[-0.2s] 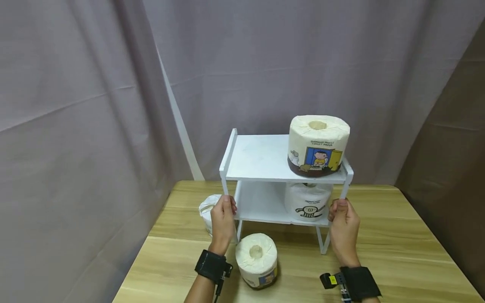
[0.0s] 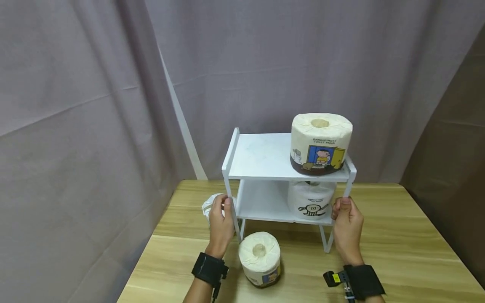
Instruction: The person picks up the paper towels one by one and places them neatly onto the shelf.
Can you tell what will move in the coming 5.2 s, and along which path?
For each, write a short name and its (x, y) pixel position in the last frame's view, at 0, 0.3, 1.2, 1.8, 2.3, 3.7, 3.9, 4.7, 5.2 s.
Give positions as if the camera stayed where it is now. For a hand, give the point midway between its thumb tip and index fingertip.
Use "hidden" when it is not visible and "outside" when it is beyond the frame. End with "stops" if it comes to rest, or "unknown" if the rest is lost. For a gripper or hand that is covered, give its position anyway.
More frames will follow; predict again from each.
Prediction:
cream paper roll with colorful cartoon wrapper: (261, 259) (261, 259) (261, 259) (260, 260) (257, 254) (260, 208) (261, 204) (261, 199) (261, 199)
left hand: (239, 198) (240, 212) (275, 264) (272, 265) (271, 260) (278, 205) (279, 201) (280, 190) (279, 191)

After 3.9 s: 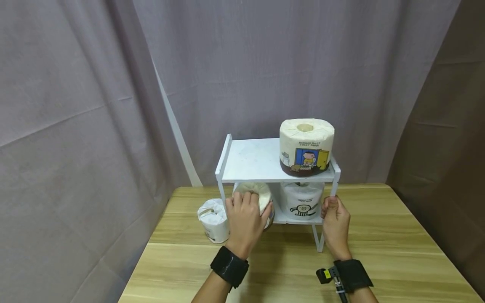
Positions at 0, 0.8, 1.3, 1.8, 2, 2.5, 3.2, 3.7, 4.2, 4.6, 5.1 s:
left hand: (271, 202) (272, 191) (272, 192) (270, 191) (271, 190) (271, 196) (273, 185) (272, 187) (270, 187) (271, 188) (264, 193)

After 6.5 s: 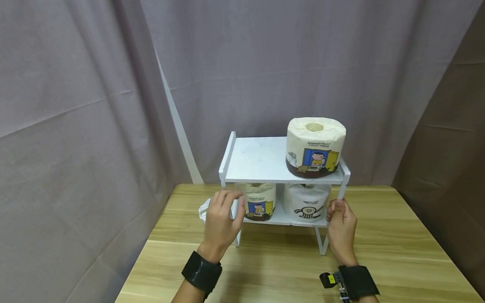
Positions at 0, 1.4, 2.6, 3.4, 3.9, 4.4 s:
left hand: (250, 197) (227, 209) (228, 215) (230, 214) (230, 216) (232, 218)

